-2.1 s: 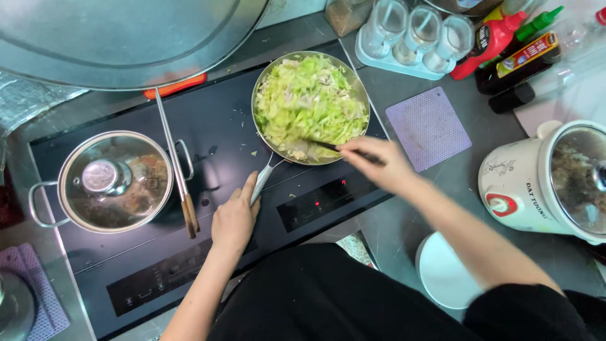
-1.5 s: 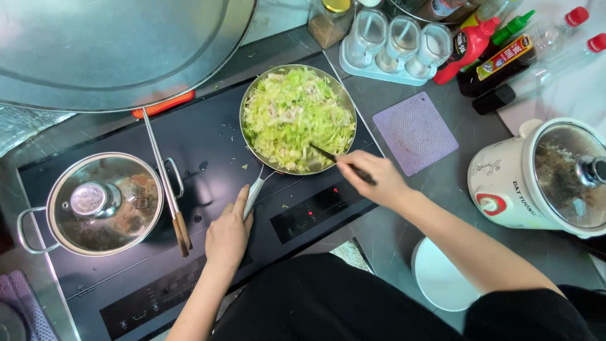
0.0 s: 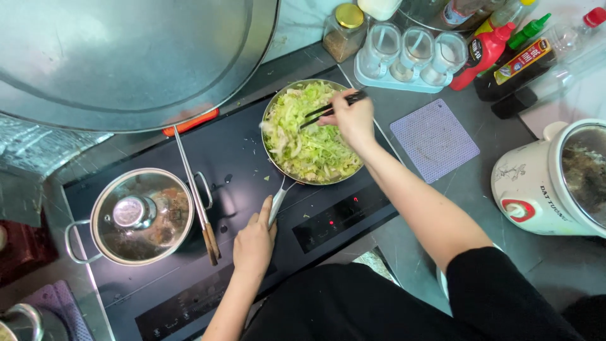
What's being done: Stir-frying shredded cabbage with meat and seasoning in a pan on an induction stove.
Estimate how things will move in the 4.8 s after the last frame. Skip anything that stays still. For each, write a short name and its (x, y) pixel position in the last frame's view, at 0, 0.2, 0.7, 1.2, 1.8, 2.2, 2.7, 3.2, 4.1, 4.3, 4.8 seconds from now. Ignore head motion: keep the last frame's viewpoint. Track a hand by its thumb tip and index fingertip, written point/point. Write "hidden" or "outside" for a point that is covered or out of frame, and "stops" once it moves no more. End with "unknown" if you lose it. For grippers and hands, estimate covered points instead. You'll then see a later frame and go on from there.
pair of black chopsticks: (333, 108) (311, 102) (339, 112) (309, 132) (367, 81) (341, 106) (324, 126) (345, 118) (383, 152) (407, 143) (378, 130)
right hand: (336, 93)/(333, 99) (310, 88)/(312, 97) (331, 96)/(337, 106) (309, 120)/(308, 127) (379, 69)/(376, 71) (346, 102)/(343, 104) (323, 118)/(323, 121) (351, 108)/(348, 111) (387, 148)/(384, 148) (415, 135)/(414, 141) (383, 123)/(380, 126)

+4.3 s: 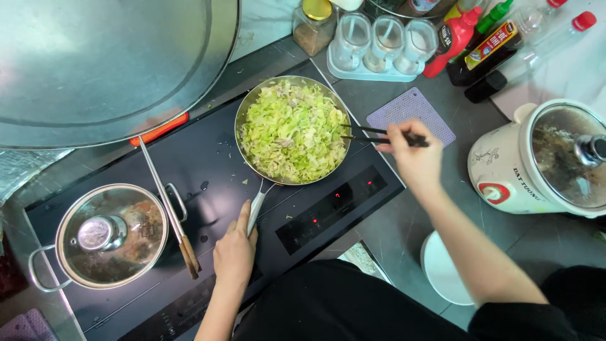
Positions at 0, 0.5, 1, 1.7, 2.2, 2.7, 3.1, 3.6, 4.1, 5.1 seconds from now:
pair of black chopsticks: (383, 136) (356, 123) (357, 119) (319, 116) (312, 108) (272, 178) (325, 180) (335, 177) (296, 190) (364, 157)
left hand: (255, 229)/(247, 199) (253, 227)/(246, 199) (253, 227)/(246, 199) (254, 229)/(245, 200) (253, 231)/(245, 201) (260, 226)/(247, 200) (248, 167)/(245, 162) (265, 136)/(259, 137) (255, 137)/(252, 128) (256, 241)/(243, 214)
right hand: (392, 128)/(391, 133) (361, 115)/(358, 119) (363, 104)/(362, 112) (311, 108)/(313, 111) (303, 90)/(312, 98) (263, 179)/(270, 177) (325, 181)/(327, 178) (336, 179)/(338, 176) (293, 192)/(293, 188) (364, 162)/(361, 157)

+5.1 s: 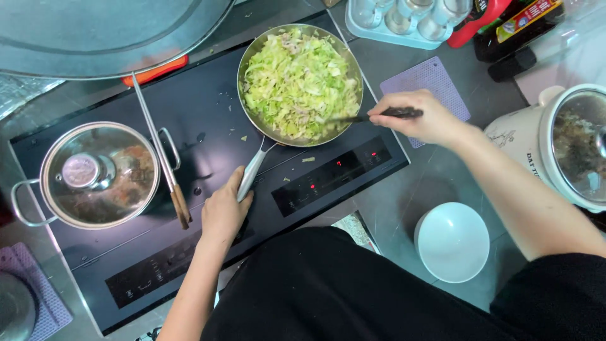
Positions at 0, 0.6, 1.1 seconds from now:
pair of black chopsticks: (377, 117) (375, 98) (396, 98)
left hand: (252, 195)/(241, 166) (307, 170)/(309, 155) (308, 127)/(311, 116)
right hand: (376, 123)/(373, 117) (373, 94)/(377, 99) (405, 93)/(404, 98)

